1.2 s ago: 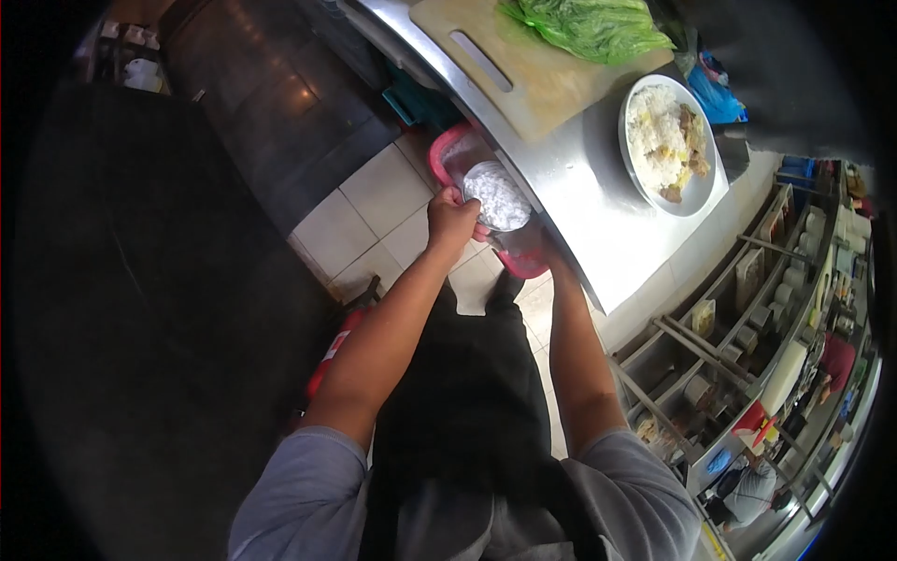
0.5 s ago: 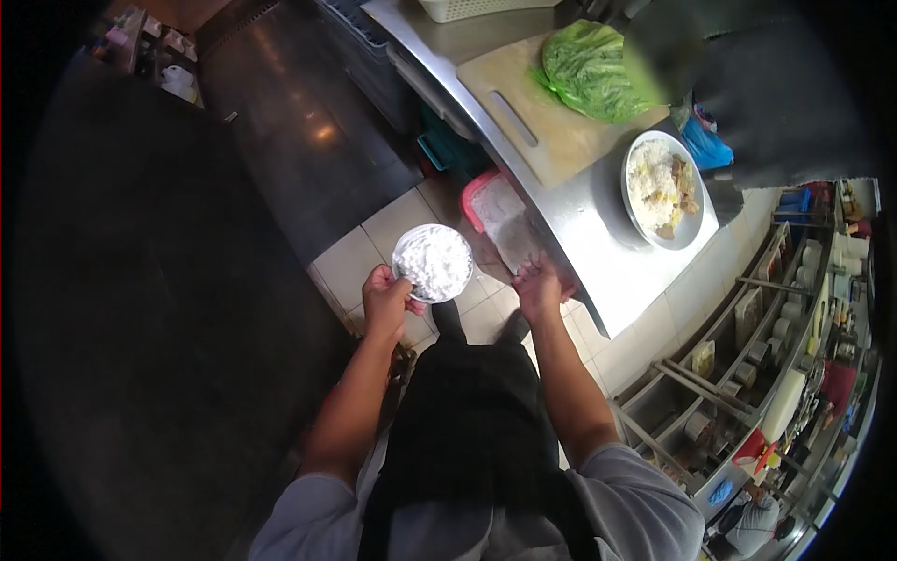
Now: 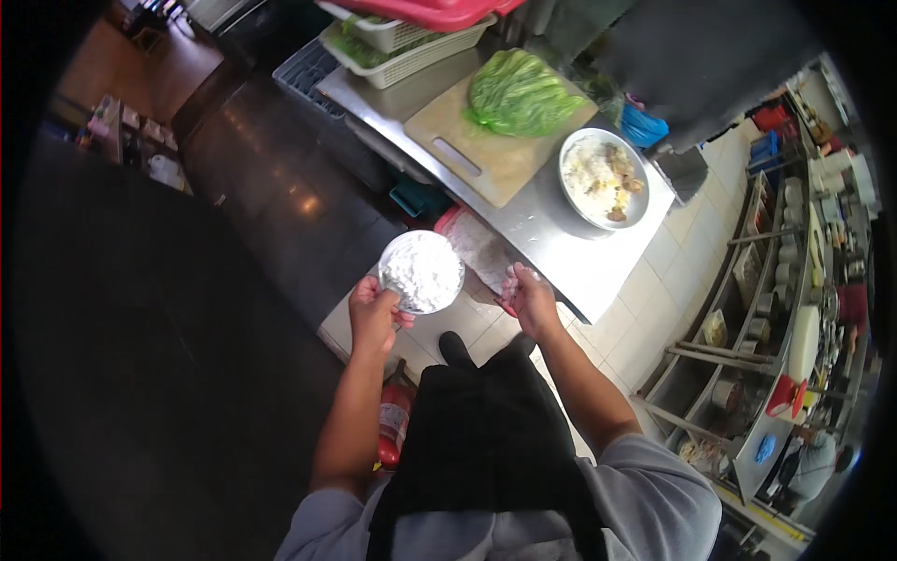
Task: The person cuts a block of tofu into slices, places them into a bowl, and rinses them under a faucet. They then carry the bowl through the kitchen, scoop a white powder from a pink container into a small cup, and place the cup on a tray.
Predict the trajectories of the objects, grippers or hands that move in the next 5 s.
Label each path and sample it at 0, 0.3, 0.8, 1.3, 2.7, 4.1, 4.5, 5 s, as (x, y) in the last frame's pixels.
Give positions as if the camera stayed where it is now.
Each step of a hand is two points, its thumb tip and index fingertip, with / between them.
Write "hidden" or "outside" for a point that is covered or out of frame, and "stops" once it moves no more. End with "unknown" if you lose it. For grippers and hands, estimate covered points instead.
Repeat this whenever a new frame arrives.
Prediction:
metal cup of white powder: (421, 272) (535, 256) (596, 269) stops
pink plastic lid: (428, 10) (428, 10) (428, 10) (428, 10) outside (456, 329) (461, 287) (462, 289)
left hand: (396, 288)/(390, 283) (509, 261)/(503, 255) (579, 271)/(573, 265) (572, 248)/(565, 256) outside (355, 360)/(362, 341) (376, 273)/(377, 270) (378, 282)/(382, 280)
right hand: (520, 261)/(512, 270) (606, 294)/(593, 298) (669, 330)/(659, 333) (680, 327)/(668, 329) (707, 322)/(697, 326) (509, 378)/(508, 384) (507, 336)/(503, 344) (508, 342)/(509, 353)

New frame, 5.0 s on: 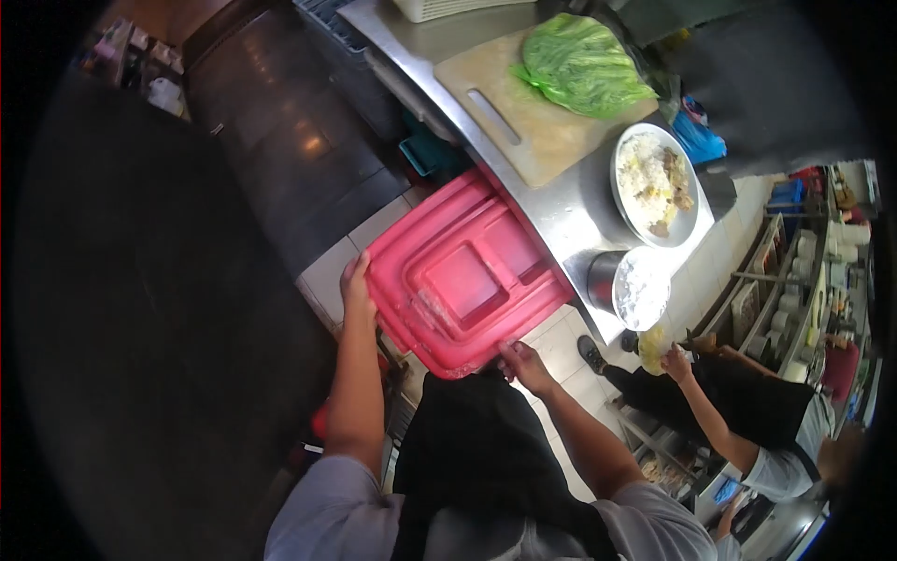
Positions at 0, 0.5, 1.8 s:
pink plastic lid: (467, 272) (474, 261) (504, 247)
left hand: (370, 247)/(374, 245) (388, 205)/(391, 210) (464, 253)/(469, 251)
right hand: (509, 343)/(506, 355) (514, 317)/(509, 331) (526, 322)/(518, 334)

